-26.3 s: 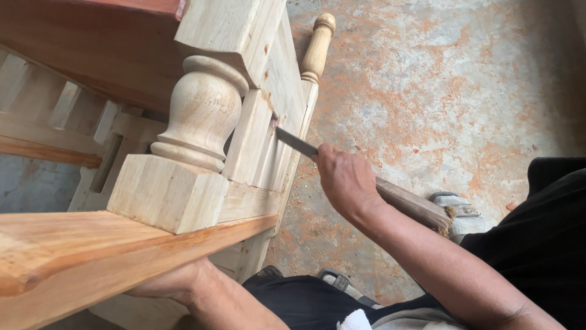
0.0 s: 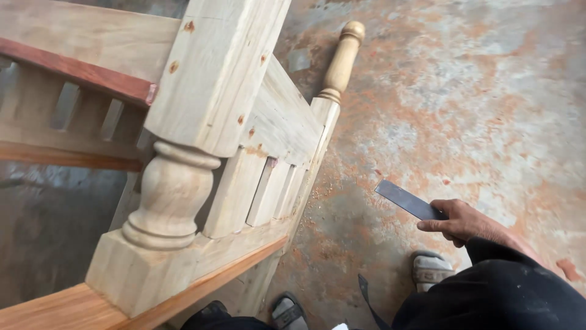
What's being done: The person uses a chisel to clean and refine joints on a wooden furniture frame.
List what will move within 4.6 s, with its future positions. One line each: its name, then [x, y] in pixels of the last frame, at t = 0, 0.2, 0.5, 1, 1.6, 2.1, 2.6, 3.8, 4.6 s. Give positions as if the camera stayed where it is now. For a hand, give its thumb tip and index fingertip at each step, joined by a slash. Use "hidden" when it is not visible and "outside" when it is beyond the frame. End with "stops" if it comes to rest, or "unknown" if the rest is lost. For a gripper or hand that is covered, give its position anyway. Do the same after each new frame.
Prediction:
long chisel with wooden handle: [430, 214] [418, 213] [421, 225] [439, 204] [434, 138] [433, 158] [392, 139] [319, 117] [328, 110]
right hand: [417, 228]/[428, 226] [409, 225]/[415, 224] [415, 236]/[418, 231] [432, 216]/[444, 217] [416, 162]/[437, 142] [418, 177]/[453, 156] [393, 162]/[422, 144] [295, 144]/[295, 139] [295, 146]/[296, 142]

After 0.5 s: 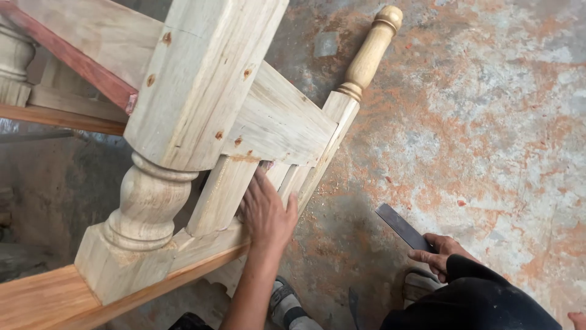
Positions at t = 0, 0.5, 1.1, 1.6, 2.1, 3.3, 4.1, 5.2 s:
long chisel with wooden handle: [421, 244] [440, 227] [426, 167] [416, 190] [371, 164] [289, 134] [299, 128] [338, 111]
left hand: [296, 194]/[255, 168] [344, 222]/[328, 193] [346, 200]/[368, 196] [292, 163]/[326, 153] [345, 156]/[357, 153] [299, 140]/[318, 133] [297, 144]/[322, 128] [303, 144]/[321, 136]
right hand: [411, 254]/[417, 249] [429, 239]/[444, 242] [403, 189]/[430, 171] [398, 206]/[437, 192] [370, 188]/[398, 176] [277, 151]/[273, 148] [279, 152]/[276, 150] [304, 139]/[307, 136]

